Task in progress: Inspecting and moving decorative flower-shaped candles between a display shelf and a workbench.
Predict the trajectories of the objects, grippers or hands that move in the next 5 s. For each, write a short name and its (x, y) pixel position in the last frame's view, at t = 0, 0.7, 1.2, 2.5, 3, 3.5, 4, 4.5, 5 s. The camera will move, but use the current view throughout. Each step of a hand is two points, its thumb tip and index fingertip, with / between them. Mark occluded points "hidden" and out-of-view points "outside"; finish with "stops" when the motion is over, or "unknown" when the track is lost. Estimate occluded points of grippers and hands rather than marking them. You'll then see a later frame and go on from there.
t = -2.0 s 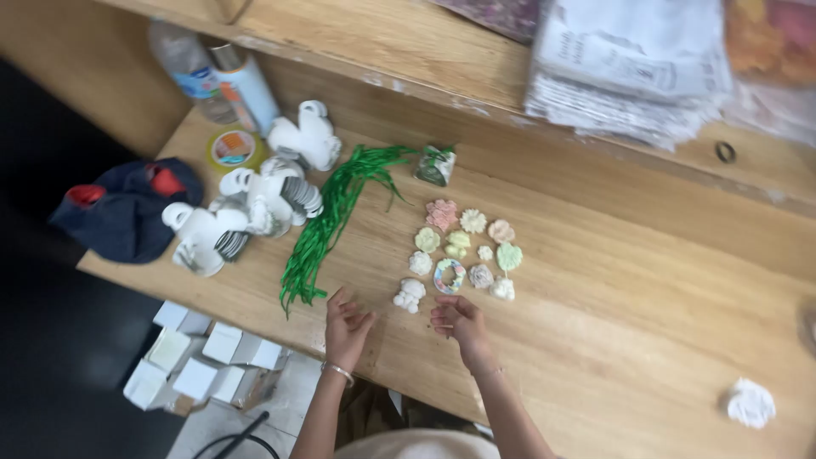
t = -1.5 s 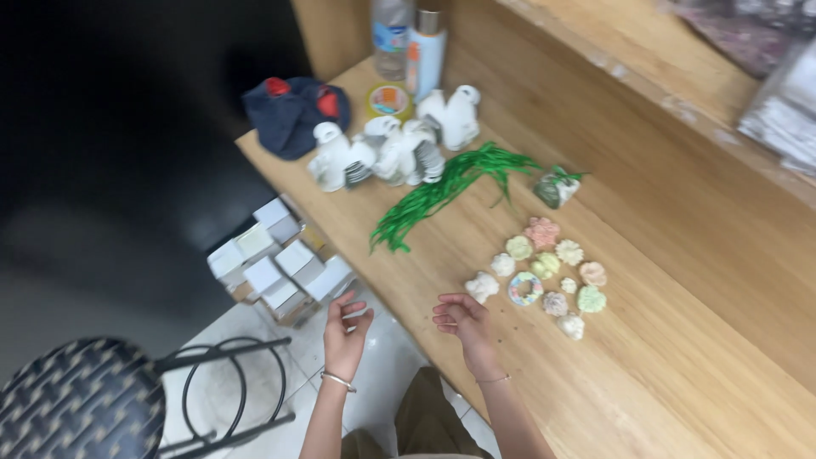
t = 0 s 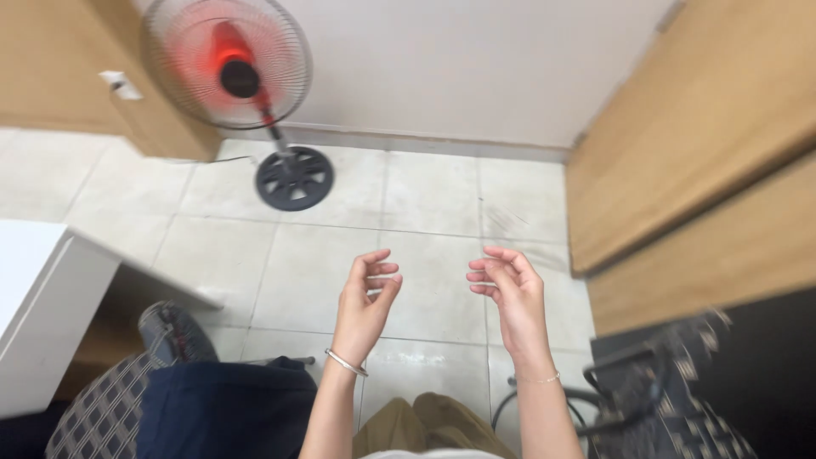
left hand: (399, 278)/(389, 254) (297, 159)/(279, 148) (172, 116)/(161, 114) outside outside outside outside outside outside
right hand: (493, 262)/(486, 250) (314, 140)/(309, 139) (195, 87)/(191, 89) outside outside outside outside outside outside

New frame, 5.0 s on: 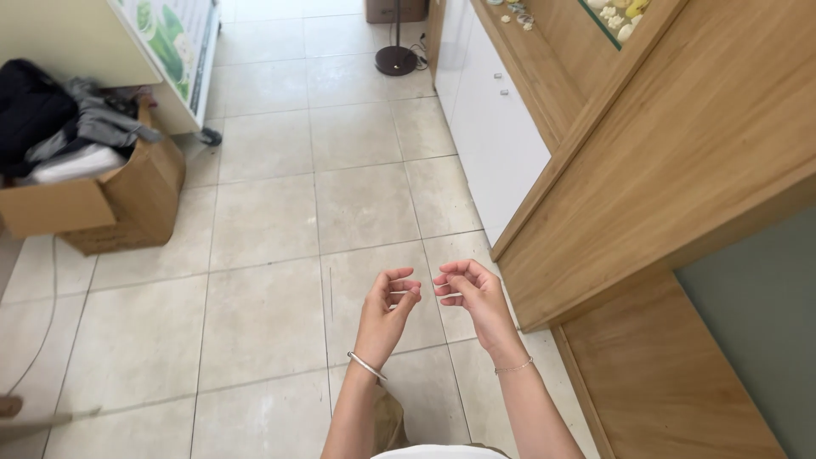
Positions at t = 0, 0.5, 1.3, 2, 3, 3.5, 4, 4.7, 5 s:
small cream flower candle: (506, 19) (506, 19) (506, 19) (506, 19) (506, 19) (507, 19) outside outside (447, 1)
left hand: (415, 289)/(410, 272) (404, 124)/(406, 116) (444, 16)/(446, 12) outside outside/(474, 1) outside outside outside (441, 0)/(453, 6)
right hand: (452, 274)/(442, 271) (438, 120)/(432, 119) (466, 15)/(461, 15) outside (498, 25)/(515, 33) (502, 22)/(508, 29) outside outside/(468, 1) (438, 12)/(448, 25)

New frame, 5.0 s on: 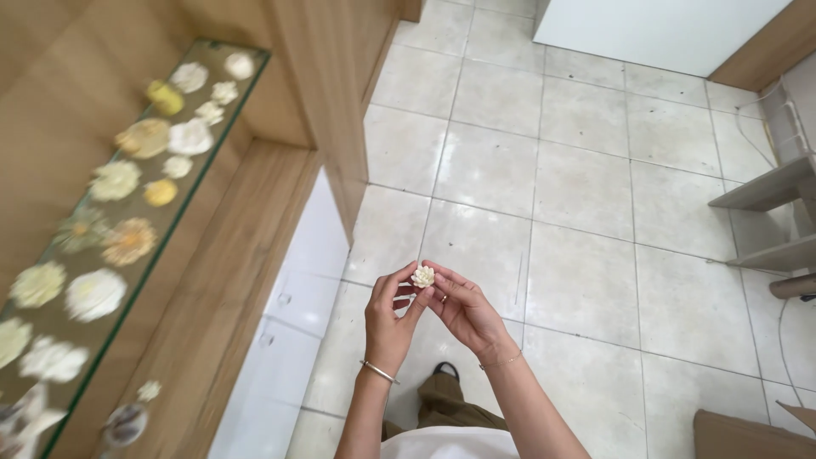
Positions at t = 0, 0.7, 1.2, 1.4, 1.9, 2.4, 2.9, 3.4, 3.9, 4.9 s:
small cream flower candle: (423, 275) (530, 152) (517, 14) outside outside outside outside outside outside outside
left hand: (429, 291)/(417, 263) (536, 163)/(525, 146) (521, 24)/(513, 13) outside outside outside outside outside outside outside
right hand: (442, 276)/(424, 263) (544, 158)/(525, 153) (528, 24)/(515, 22) outside outside outside outside outside outside outside

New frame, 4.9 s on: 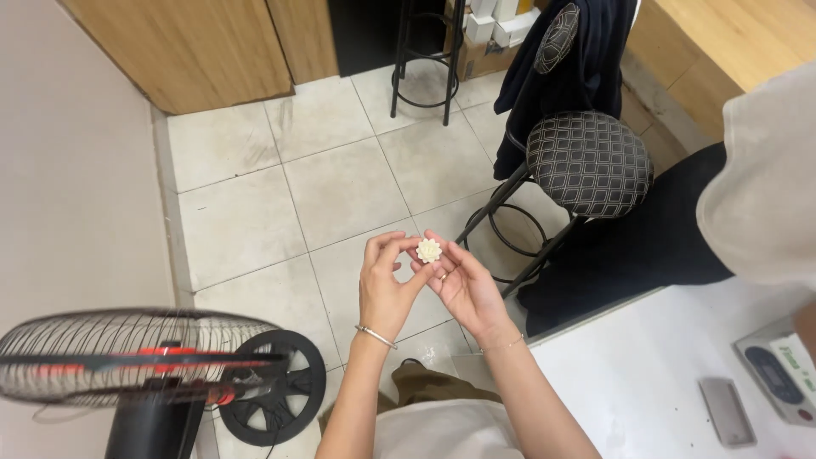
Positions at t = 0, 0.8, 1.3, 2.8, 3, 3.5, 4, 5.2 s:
small cream flower candle: (428, 250) (447, 18) outside outside outside outside outside outside
left hand: (434, 264)/(417, 242) (447, 25)/(445, 7) outside outside outside outside outside outside
right hand: (454, 244)/(426, 235) (468, 32)/(453, 28) outside outside outside outside outside outside

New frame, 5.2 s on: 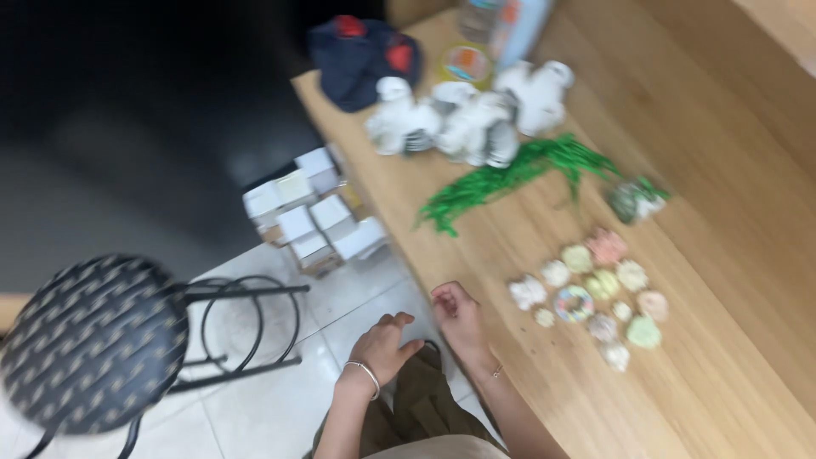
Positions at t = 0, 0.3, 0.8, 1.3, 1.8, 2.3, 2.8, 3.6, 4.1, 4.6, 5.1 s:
left hand: (419, 343)/(408, 322) (292, 396)/(280, 372) outside outside outside outside outside unknown
right hand: (435, 301)/(436, 295) (296, 339)/(293, 333) outside outside outside outside outside unknown

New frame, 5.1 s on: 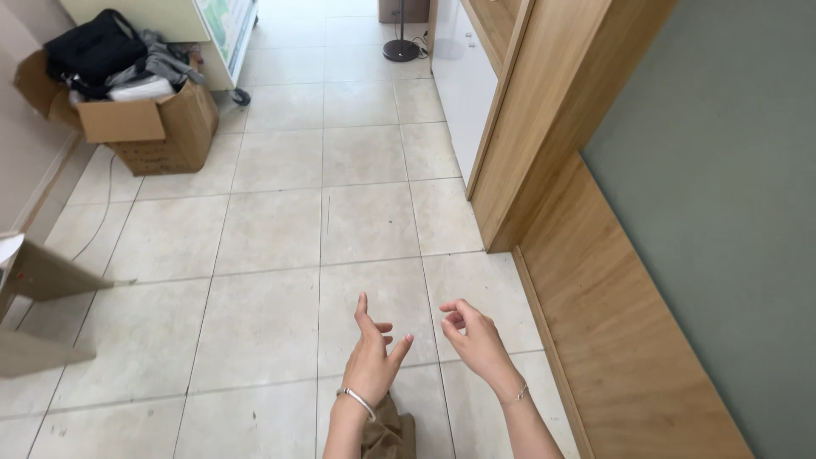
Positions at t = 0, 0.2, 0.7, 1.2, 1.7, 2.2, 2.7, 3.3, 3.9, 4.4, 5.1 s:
tiny ivory flower candle: hidden hidden outside outside outside outside outside outside (495, 3) outside outside
left hand: (411, 335)/(357, 294) (390, 225)/(345, 187) (400, 123)/(367, 95) (407, 52)/(379, 34) outside outside outside outside outside outside outside
right hand: (443, 319)/(443, 311) (416, 220)/(417, 216) (421, 116)/(423, 116) (422, 44)/(422, 46) (425, 0)/(427, 2) outside outside outside/(496, 2) (490, 2)/(500, 7) outside outside

